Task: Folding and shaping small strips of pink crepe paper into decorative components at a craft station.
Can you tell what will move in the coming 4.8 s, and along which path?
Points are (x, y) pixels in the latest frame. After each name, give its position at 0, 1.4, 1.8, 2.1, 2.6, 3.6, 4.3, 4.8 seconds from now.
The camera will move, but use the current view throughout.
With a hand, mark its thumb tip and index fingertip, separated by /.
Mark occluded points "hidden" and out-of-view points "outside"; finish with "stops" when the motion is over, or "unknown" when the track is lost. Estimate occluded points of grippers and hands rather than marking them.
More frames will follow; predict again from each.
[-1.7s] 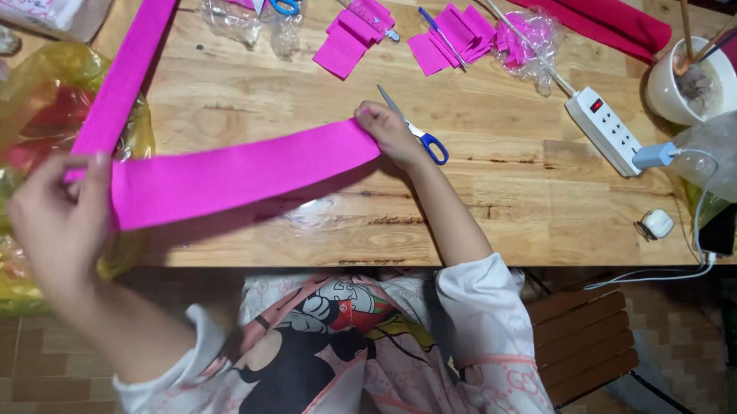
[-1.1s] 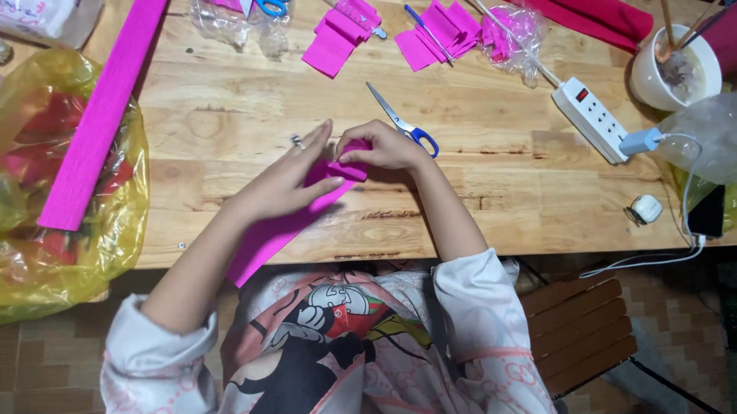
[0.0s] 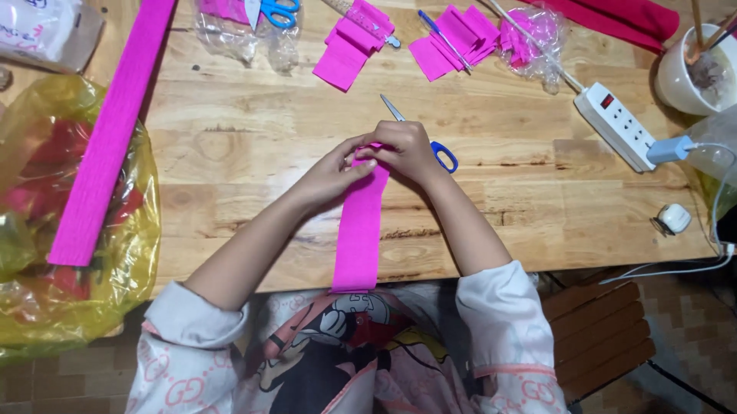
pink crepe paper strip: (360, 219) (361, 216) (354, 213) (354, 217) (349, 219) (328, 230) stops
left hand: (372, 163)/(371, 136) (371, 164)/(380, 152) (359, 158)/(364, 133) (361, 173)/(368, 137) (368, 178)/(375, 163) (369, 181)/(371, 181) stops
right hand: (357, 148)/(361, 145) (384, 158)/(377, 153) (386, 160)/(371, 154) (393, 152)/(385, 147) (378, 161)/(377, 163) (384, 161)/(384, 174) (399, 154)/(378, 165) (384, 163)/(381, 174)

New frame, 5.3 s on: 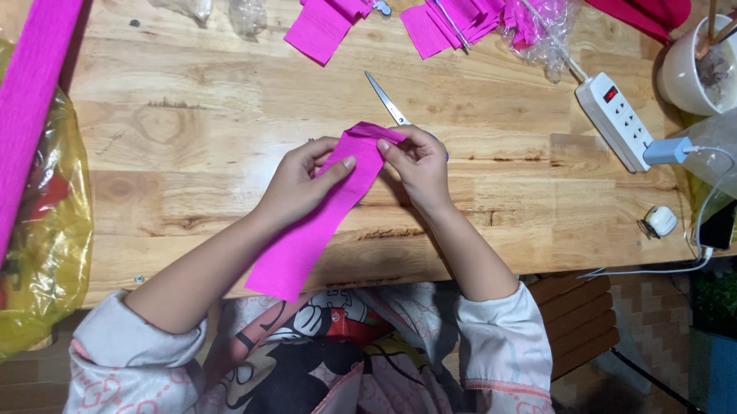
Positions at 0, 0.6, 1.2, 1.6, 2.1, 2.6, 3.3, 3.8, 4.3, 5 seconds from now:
pink crepe paper strip: (322, 213) (336, 208) (322, 207) (315, 223) (307, 237) (311, 229) (329, 207) (324, 208) (317, 229) (322, 224)
left hand: (353, 160)/(360, 149) (352, 163)/(358, 135) (343, 153)/(359, 151) (349, 172)/(368, 176) (346, 185)/(357, 199) (345, 173)/(353, 188) (346, 162)/(365, 154) (349, 152)/(361, 157) (348, 182)/(357, 195) (356, 177)/(353, 195)
right hand: (379, 144)/(381, 135) (372, 148)/(367, 145) (359, 160)/(358, 142) (404, 139)/(375, 143) (357, 160)/(360, 171) (371, 157)/(364, 150) (371, 150)/(370, 149) (364, 156)/(363, 152) (365, 159)/(357, 161) (365, 163)/(367, 170)

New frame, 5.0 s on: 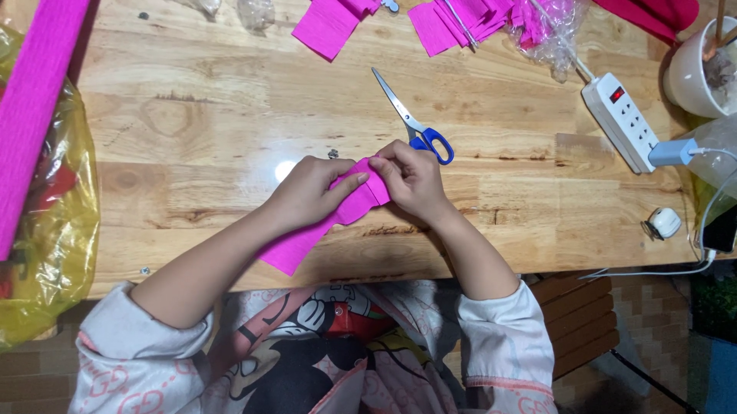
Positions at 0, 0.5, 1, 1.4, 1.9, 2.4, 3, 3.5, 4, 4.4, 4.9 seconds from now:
pink crepe paper strip: (328, 219) (337, 201) (351, 192) (343, 190) (335, 184) (341, 207) (337, 213) (348, 186) (351, 180) (341, 180) (338, 212)
left hand: (362, 172)/(359, 190) (358, 148)/(363, 165) (359, 167)/(375, 152) (365, 166)/(374, 147) (347, 144)/(354, 153) (358, 178)/(366, 193) (358, 178)/(360, 195) (357, 163)/(366, 173) (353, 163)/(371, 157) (351, 155)/(366, 159) (356, 186)/(361, 202)
right hand: (372, 158)/(373, 165) (371, 153)/(373, 145) (385, 146)/(381, 145) (374, 150)/(372, 146) (369, 161)/(357, 146) (367, 160)/(367, 154) (364, 160)/(364, 163) (379, 147)/(378, 141) (372, 155)/(370, 155) (356, 165)/(362, 151) (361, 163)/(366, 169)

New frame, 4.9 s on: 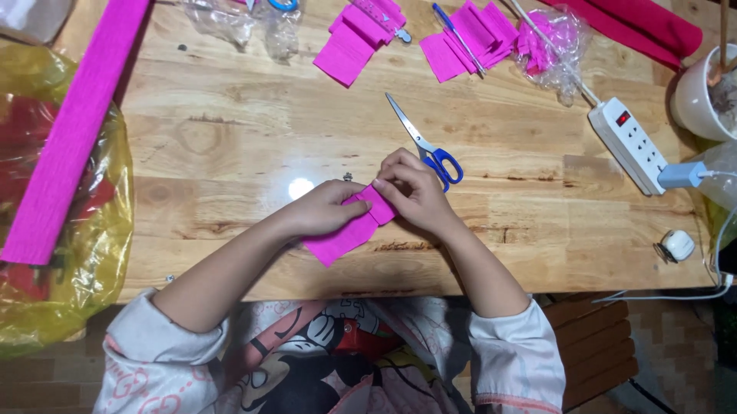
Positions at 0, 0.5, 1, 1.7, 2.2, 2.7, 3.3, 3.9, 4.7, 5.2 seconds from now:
pink crepe paper strip: (351, 228) (360, 224) (363, 199) (370, 186) (360, 180) (368, 211) (370, 206) (369, 206) (370, 186) (365, 179)
left hand: (368, 203)/(373, 218) (372, 201)/(365, 218) (366, 181)/(366, 200) (372, 180)/(382, 163) (364, 172)/(374, 163) (371, 198)/(377, 205) (370, 195)/(370, 210) (370, 193)/(375, 205) (365, 187)/(377, 169) (367, 175)/(375, 164)
right hand: (374, 181)/(378, 187) (379, 178)/(383, 184) (389, 170)/(384, 156) (390, 167)/(384, 166) (375, 186)/(373, 166) (376, 180)/(380, 183) (381, 175)/(385, 178) (383, 177)/(385, 177) (389, 172)/(386, 170) (384, 173)/(378, 166)

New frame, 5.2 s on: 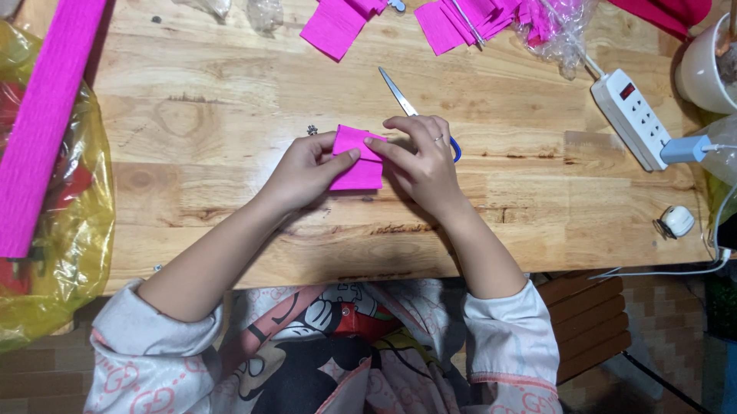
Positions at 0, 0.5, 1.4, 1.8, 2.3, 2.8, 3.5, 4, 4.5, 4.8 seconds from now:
pink crepe paper strip: (359, 159) (361, 158) (364, 147) (361, 147) (364, 159) (364, 142) (372, 166) (372, 165) (372, 166) (380, 170)
left hand: (361, 154)/(369, 142) (358, 157)/(369, 145) (362, 169)/(369, 156) (356, 154)/(363, 159) (359, 166)/(369, 154) (356, 147)/(361, 147) (359, 165)/(368, 169) (358, 168)/(369, 165) (358, 165)/(368, 166) (370, 172)/(373, 171)
right hand: (378, 152)/(373, 145) (392, 144)/(372, 124) (386, 151)/(378, 153) (385, 153)/(373, 159) (376, 155)/(375, 153) (380, 147)/(378, 154) stops

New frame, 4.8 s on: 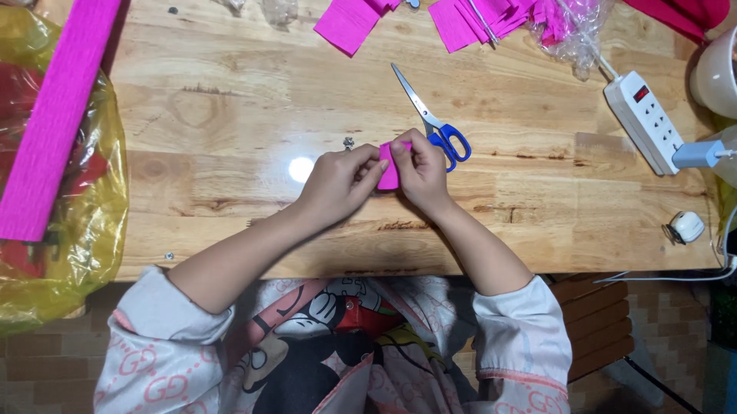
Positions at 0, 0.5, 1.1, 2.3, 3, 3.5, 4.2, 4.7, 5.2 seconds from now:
pink crepe paper strip: (390, 166) (390, 157) (397, 165) (391, 159) (379, 154) (383, 157) (388, 142) (376, 143) (368, 144)
white petal-shaped paper template: hidden hidden hidden hidden outside outside outside (383, 154) (376, 148)
left hand: (381, 167)/(384, 167) (378, 159)/(382, 159) (383, 167)/(384, 166) (381, 165)/(377, 158) outside outside outside (383, 145)/(374, 137) (377, 139)/(367, 137)
right hand: (394, 141)/(391, 155) (413, 135)/(399, 149) (416, 143)/(412, 164) (412, 142)/(395, 160) (387, 152)/(391, 159) (390, 155)/(388, 151) (393, 142)/(392, 144) (384, 151)/(383, 151) (381, 149)/(371, 152)

